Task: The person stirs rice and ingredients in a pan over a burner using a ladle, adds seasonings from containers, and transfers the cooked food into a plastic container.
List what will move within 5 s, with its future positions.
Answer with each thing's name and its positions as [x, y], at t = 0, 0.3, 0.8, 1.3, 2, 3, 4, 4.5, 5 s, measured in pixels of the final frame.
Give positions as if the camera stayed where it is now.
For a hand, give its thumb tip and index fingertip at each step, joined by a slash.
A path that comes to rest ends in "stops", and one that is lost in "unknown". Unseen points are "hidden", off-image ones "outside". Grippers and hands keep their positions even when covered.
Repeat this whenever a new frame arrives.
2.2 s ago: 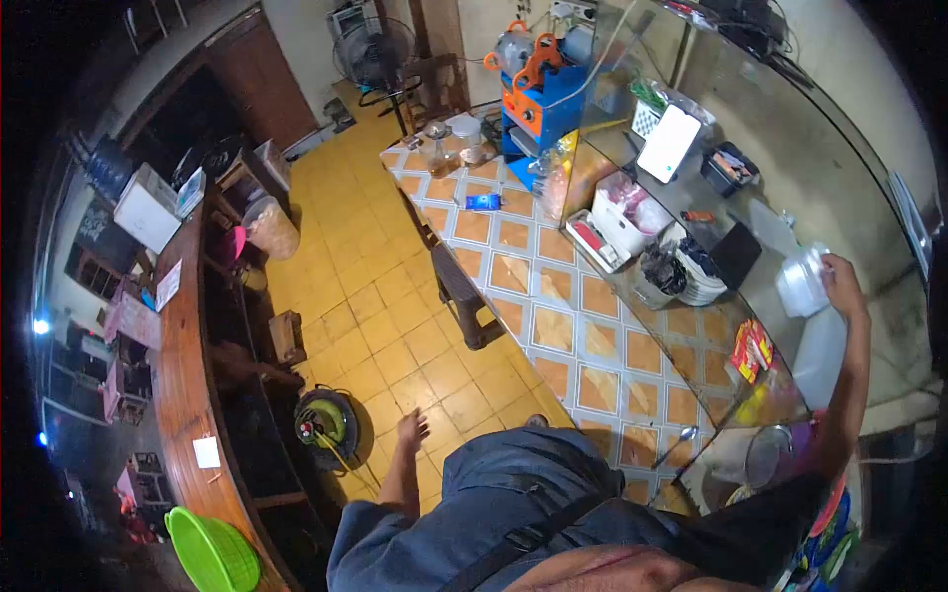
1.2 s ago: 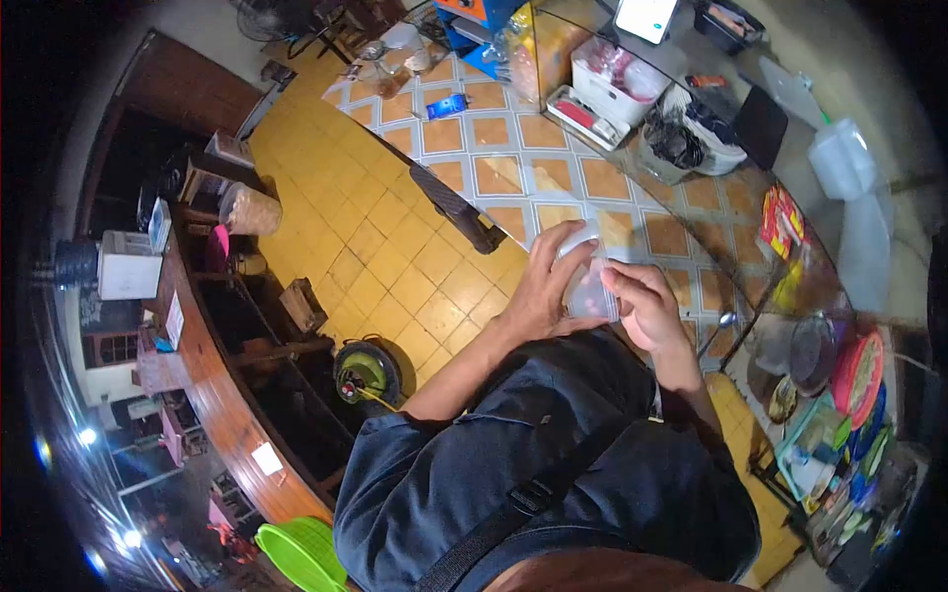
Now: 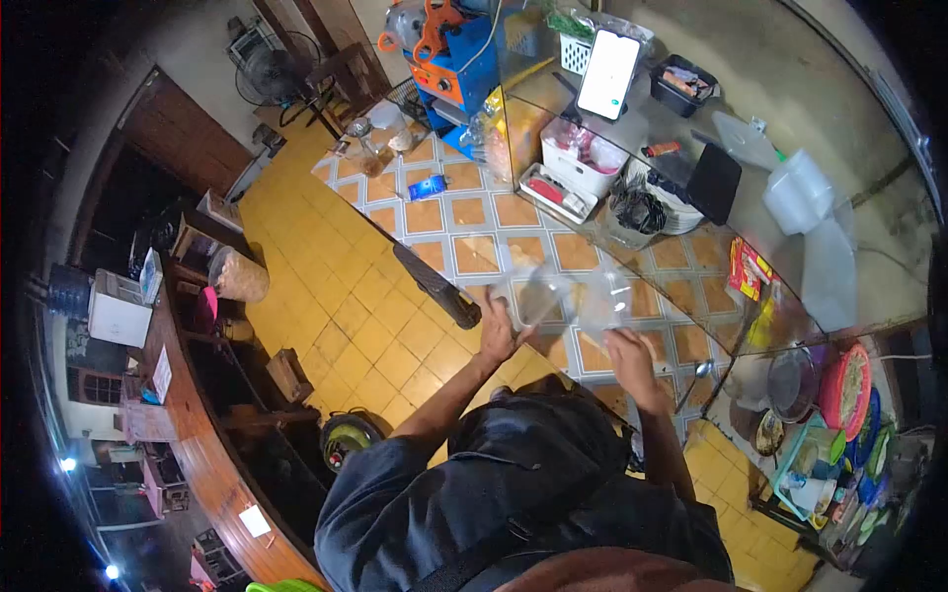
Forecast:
clear plastic container: [530, 299] [535, 275] [535, 275] [535, 275] [535, 275] [535, 275] hidden hidden hidden
clear plastic container: [603, 303] [600, 321] [603, 329] [614, 333] [595, 324] [586, 310] hidden hidden hidden
clear plastic container: [606, 306] [603, 325] [606, 333] [621, 333] [637, 311] [650, 359] hidden hidden hidden
left hand: [534, 325]/[507, 290] [584, 327]/[545, 276] [729, 256]/[743, 203] [570, 363]/[567, 332] [570, 332]/[561, 313] [513, 361]/[520, 363] [795, 521]/[800, 503] [814, 512]/[827, 484] [811, 517]/[817, 499]
right hand: [613, 337]/[607, 328] [588, 358]/[587, 356] [583, 360]/[588, 355] [586, 348]/[588, 348] [647, 328]/[647, 316] [687, 467]/[692, 460] [814, 488]/[815, 487] [821, 495]/[818, 492] [838, 495]/[835, 494]

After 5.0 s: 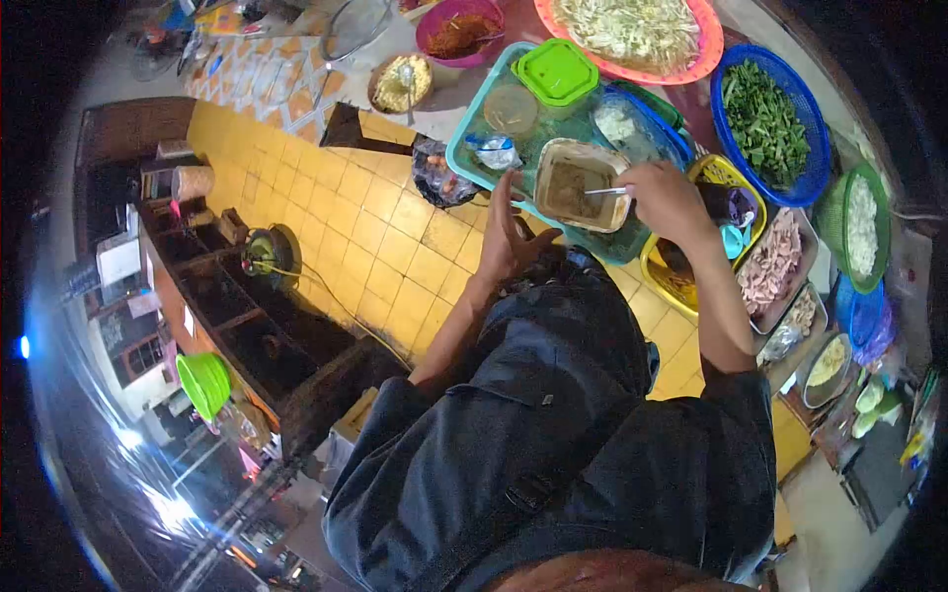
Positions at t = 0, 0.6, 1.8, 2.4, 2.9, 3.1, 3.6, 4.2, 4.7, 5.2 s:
small metal spoon: [604, 191] [620, 212] [546, 498] [384, 525] [362, 537] [364, 538] [360, 532] [545, 370] hidden hidden
left hand: [556, 229]/[512, 168] [548, 246]/[519, 188] [579, 163]/[579, 164] [329, 586]/outside [359, 570]/[370, 566] [450, 427]/[462, 421] [433, 328]/[437, 323] [446, 272]/[446, 267] [462, 296]/[462, 293] [486, 466]/[491, 461]
right hand: [635, 188]/[624, 184] [661, 212]/[652, 205] [522, 521]/[530, 518] [364, 526]/[369, 525] [351, 534]/[353, 535] [354, 534]/[356, 536] [350, 529]/[347, 529] [531, 405]/[537, 395] [515, 455]/[532, 458] [358, 491]/[358, 489]

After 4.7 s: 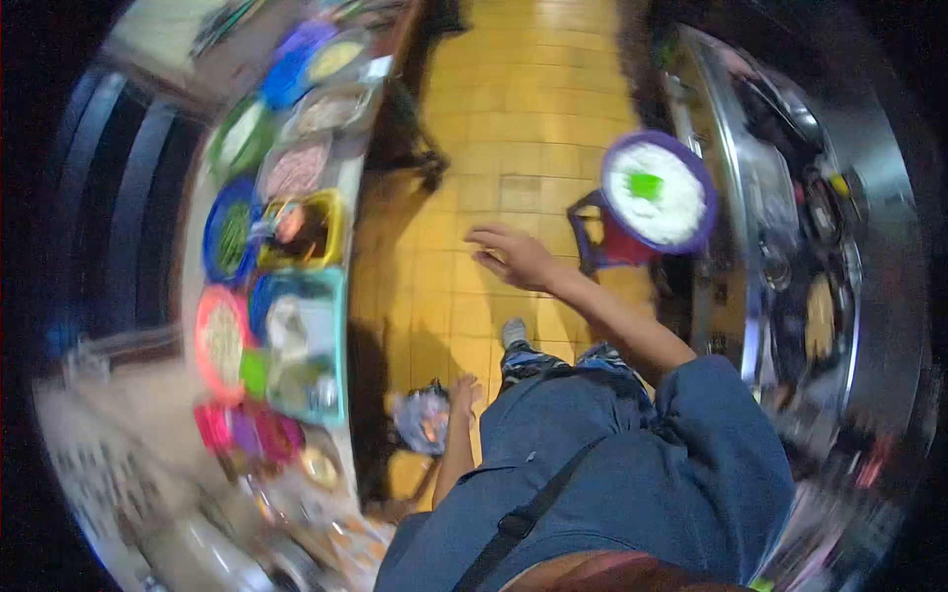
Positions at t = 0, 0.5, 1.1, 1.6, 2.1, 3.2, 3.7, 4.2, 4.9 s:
black wok with fried rice: [819, 315] [819, 315] [825, 321] [828, 323] [838, 329] [827, 330] [826, 324] [825, 319] [837, 331]
long metal ladle: hidden [818, 364] [850, 354] [842, 347] [850, 356] [857, 374] [846, 374] [830, 351] [844, 357]
left hand: [467, 370]/[470, 370] [648, 245]/[642, 243] [789, 335]/[785, 326] [795, 339]/[790, 341] [837, 368]/[834, 366] [800, 352]/[795, 351] [798, 345]/[795, 342] [795, 341]/[792, 339] [811, 377]/[808, 377]
right hand: [480, 248]/[472, 230] [795, 375]/[792, 378] [820, 391]/[824, 390] [812, 391]/[819, 390] [828, 413]/[832, 405] [817, 420]/[829, 416] [808, 398]/[812, 401] [798, 386]/[798, 390] [812, 405]/[818, 403]

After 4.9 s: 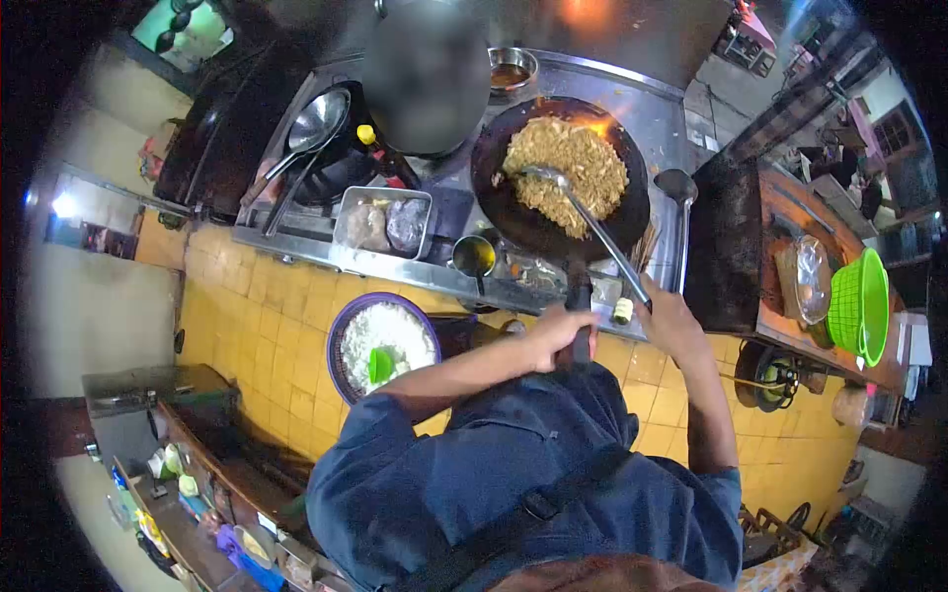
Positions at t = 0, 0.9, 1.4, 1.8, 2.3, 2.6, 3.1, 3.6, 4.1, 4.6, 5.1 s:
black wok with fried rice: [560, 176] [567, 163] [566, 167] [562, 142] [558, 144] [556, 145] [563, 165] [566, 186] [562, 166] [561, 144] [556, 144]
long metal ladle: [588, 219] [599, 233] [606, 207] [587, 174] [593, 186] [584, 197] [592, 223] [594, 217] [621, 188] [630, 171] [598, 201]
left hand: [596, 305]/[593, 316] [559, 250]/[558, 263] [575, 285]/[571, 302] [568, 246]/[561, 247] [563, 247]/[558, 249] [563, 242]/[562, 247] [567, 258]/[566, 269] [598, 312]/[595, 320] [579, 274]/[577, 286] [565, 247]/[559, 246] [562, 244]/[561, 247]
right hand: [641, 301]/[645, 273] [641, 309]/[647, 281] [652, 293]/[658, 262] [621, 266]/[627, 234] [617, 247]/[620, 232] [613, 271]/[619, 258] [652, 302]/[652, 277] [643, 315]/[648, 285] [673, 297]/[678, 262] [635, 256]/[647, 234] [637, 273]/[640, 254]

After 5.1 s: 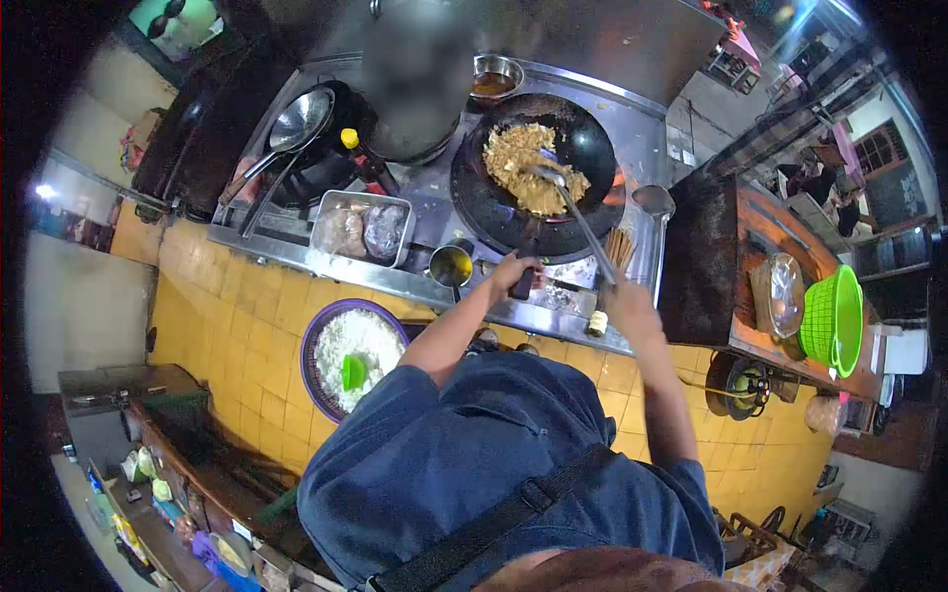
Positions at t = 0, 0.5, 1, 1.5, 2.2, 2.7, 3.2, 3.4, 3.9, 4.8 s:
black wok with fried rice: [539, 157] [543, 186] [551, 188] [547, 200] [547, 158] [546, 161] [543, 182] [547, 196] [550, 188] [550, 187]
long metal ladle: [579, 216] [570, 239] [579, 236] [593, 217] [601, 206] [567, 207] [569, 241] [571, 243] [578, 260] [577, 247]
left hand: [540, 256]/[539, 260] [556, 266]/[551, 274] [561, 295]/[557, 312] [556, 322]/[553, 334] [544, 259]/[539, 261] [546, 261]/[541, 267] [551, 272]/[547, 280] [579, 325]/[575, 333] [549, 277]/[544, 286] [559, 297]/[556, 303]
right hand: [615, 288]/[618, 270] [634, 319]/[631, 287] [621, 324]/[624, 299] [650, 311]/[653, 283] [593, 275]/[606, 261] [582, 277]/[592, 262] [627, 327]/[628, 302] [625, 329]/[626, 299] [620, 341]/[623, 310] [620, 331]/[620, 309]

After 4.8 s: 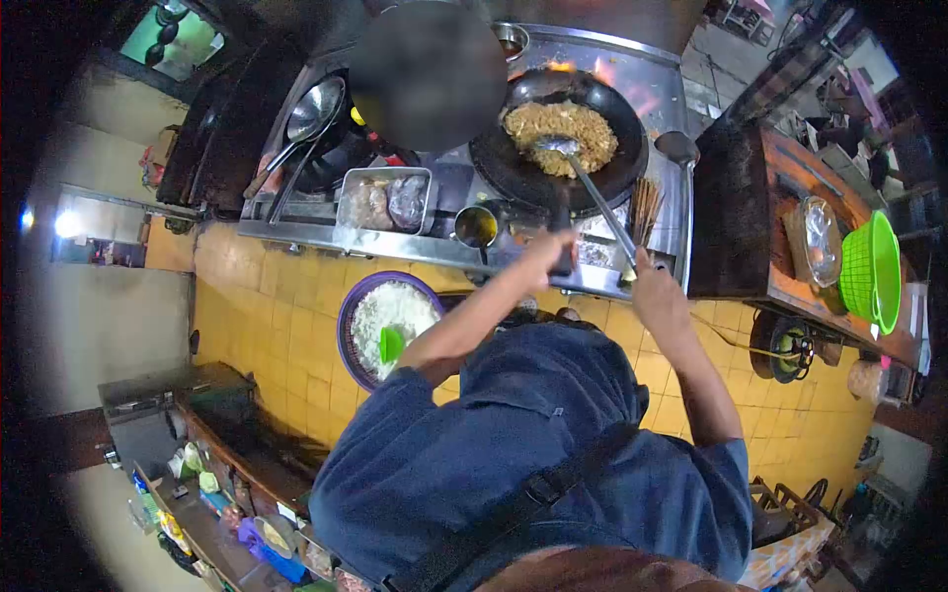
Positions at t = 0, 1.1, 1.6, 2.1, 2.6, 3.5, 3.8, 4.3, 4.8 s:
black wok with fried rice: [558, 133] [552, 131] [548, 114] [551, 112] [555, 120] [560, 134] [560, 130] [571, 114] [594, 136]
long metal ladle: [594, 191] [594, 187] [585, 139] [582, 156] [569, 164] [592, 171] [593, 172] [598, 142] [641, 203]
left hand: [581, 243]/[579, 250] [567, 220]/[567, 234] [565, 211]/[560, 211] [563, 214]/[558, 213] [565, 204]/[566, 214] [589, 270]/[586, 280] [574, 235]/[569, 245] [568, 215]/[567, 219] [556, 227]/[544, 236]
right hand: [647, 275]/[646, 253] [646, 278]/[647, 252] [619, 225]/[626, 200] [599, 225]/[607, 222] [613, 238]/[616, 222] [643, 269]/[649, 246] [647, 260]/[653, 231] [625, 226]/[630, 199] [630, 288]/[646, 266]

